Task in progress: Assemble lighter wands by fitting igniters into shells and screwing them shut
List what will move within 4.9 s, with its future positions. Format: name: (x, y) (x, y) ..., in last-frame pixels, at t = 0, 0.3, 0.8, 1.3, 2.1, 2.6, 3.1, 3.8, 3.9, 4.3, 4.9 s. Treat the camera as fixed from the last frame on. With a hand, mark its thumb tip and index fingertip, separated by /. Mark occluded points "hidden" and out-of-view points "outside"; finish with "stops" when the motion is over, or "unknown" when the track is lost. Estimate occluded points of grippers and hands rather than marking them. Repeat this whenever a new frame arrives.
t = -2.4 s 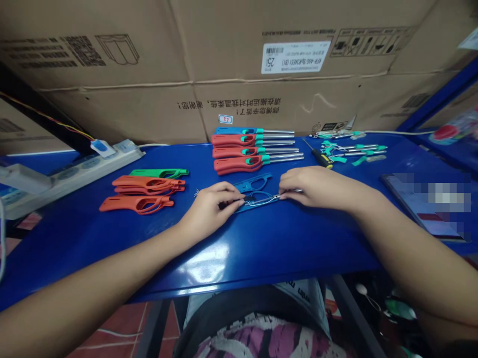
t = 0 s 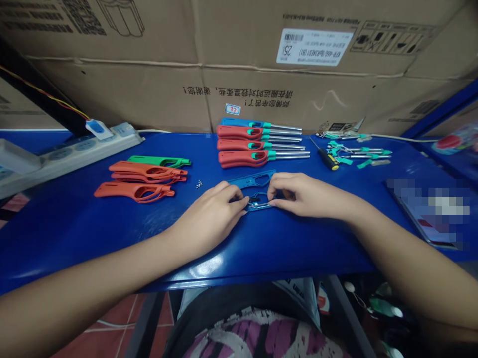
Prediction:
teal trigger piece: hidden hidden hidden hidden hidden hidden hidden hidden (359, 143) (301, 172) (297, 178)
left hand: (245, 212)/(251, 203) (244, 211)/(252, 200) (240, 213)/(257, 208) (239, 216)/(254, 208) (239, 214)/(254, 209) (239, 213)/(259, 205) (242, 207)/(257, 195) (242, 208)/(258, 198) stops
right hand: (275, 203)/(271, 203) (274, 208)/(275, 208) (276, 208)/(268, 206) (273, 208)/(267, 209) (273, 209)/(267, 206) (321, 151)/(311, 142) (354, 159)/(350, 158) (355, 155)/(356, 155) (351, 151)/(354, 154) (302, 174)/(319, 178) (292, 176)/(293, 176)

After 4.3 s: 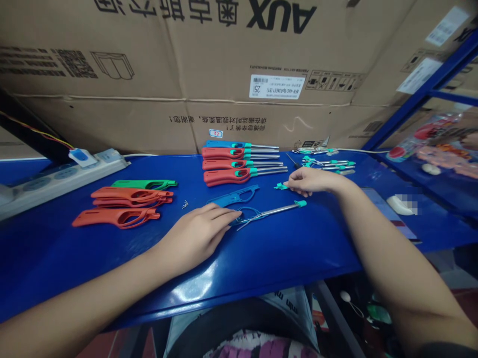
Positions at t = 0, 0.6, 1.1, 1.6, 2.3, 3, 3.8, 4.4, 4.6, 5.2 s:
blue lighter shell with metal nozzle: (249, 215) (249, 215) (248, 216) (243, 219) (241, 221) (240, 221) (242, 221) stops
teal trigger piece: (281, 186) (278, 192) (270, 192) (245, 215) stops
left hand: (228, 225)/(243, 215) (227, 226)/(242, 215) (231, 228)/(241, 213) (230, 229)/(235, 217) (229, 230)/(234, 218) (228, 230)/(235, 218) (228, 229)/(244, 215) (227, 230)/(243, 217) (228, 229)/(243, 218) (228, 229)/(238, 225)
right hand: (281, 187)/(296, 191) (273, 190)/(275, 190) (273, 197)/(279, 197) (254, 215)/(255, 218) (251, 216)/(253, 221) (250, 218)/(252, 223) (250, 219)/(249, 222) (253, 227)/(252, 227) (251, 226)/(257, 225) (256, 219)/(253, 220)

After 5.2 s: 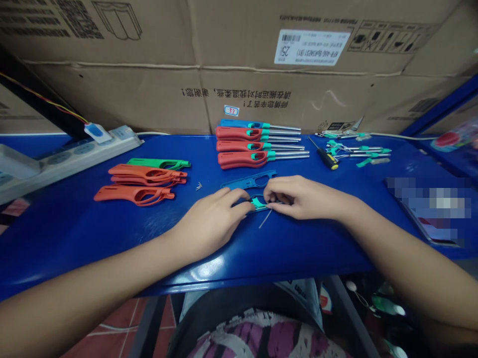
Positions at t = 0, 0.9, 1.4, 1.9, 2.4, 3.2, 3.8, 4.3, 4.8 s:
left hand: (243, 214)/(253, 211) (241, 215)/(256, 212) (242, 210)/(254, 201) (240, 213)/(255, 197) (240, 214)/(255, 202) stops
right hand: (273, 205)/(269, 206) (271, 207)/(268, 209) (263, 204)/(263, 207) (264, 204)/(265, 207) (278, 176)/(274, 178) (346, 152)/(344, 144) (340, 137)/(347, 131) (338, 138)/(345, 132) (340, 133)/(350, 130)

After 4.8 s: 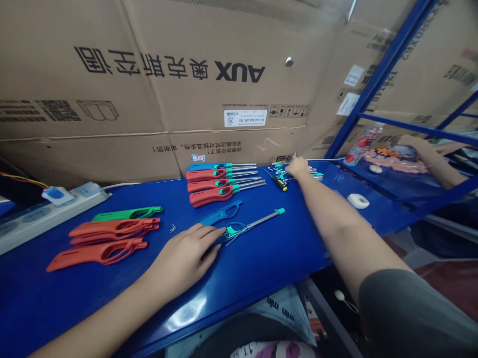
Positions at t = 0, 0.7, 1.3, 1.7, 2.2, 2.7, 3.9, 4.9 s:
clear fuel tank: (294, 157) (236, 187) (221, 223) (221, 228) (222, 229) (222, 227) (211, 221) (216, 226)
left hand: (218, 244)/(225, 232) (217, 234)/(217, 203) (220, 236)/(222, 213) (224, 238)/(229, 228) (226, 237)/(231, 234) (227, 233)/(231, 236) (220, 222)/(216, 225) (224, 228)/(217, 230)
right hand: (286, 162)/(291, 159) (230, 187)/(230, 184) (221, 230)/(218, 224) (224, 228)/(222, 228) (225, 223)/(222, 228) (226, 222)/(222, 224) (224, 225)/(232, 222) (222, 224)/(231, 225)

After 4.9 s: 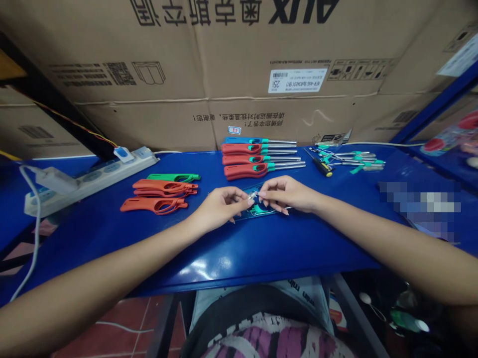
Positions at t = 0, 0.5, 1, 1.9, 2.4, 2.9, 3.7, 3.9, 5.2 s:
clear fuel tank: (249, 199) (249, 202) (250, 205) (248, 206) (246, 208) stops
left hand: (258, 203)/(249, 203) (255, 207)/(248, 205) (253, 211)/(247, 209) (253, 212)/(247, 209) stops

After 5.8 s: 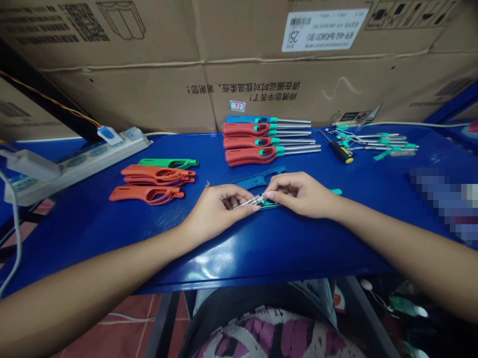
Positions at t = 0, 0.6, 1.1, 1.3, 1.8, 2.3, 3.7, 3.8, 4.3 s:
left hand: (259, 208)/(255, 203) (260, 206)/(255, 203) (259, 206)/(255, 202) (260, 206)/(256, 204) (260, 203)/(257, 201) (251, 210)/(250, 208) stops
right hand: (265, 197)/(268, 202) (265, 194)/(268, 199) (265, 195)/(267, 198) (264, 195)/(266, 197) (265, 193)/(266, 195) (269, 181)/(261, 178) (273, 214)/(255, 211) (271, 217)/(255, 212) (274, 209)/(260, 203)

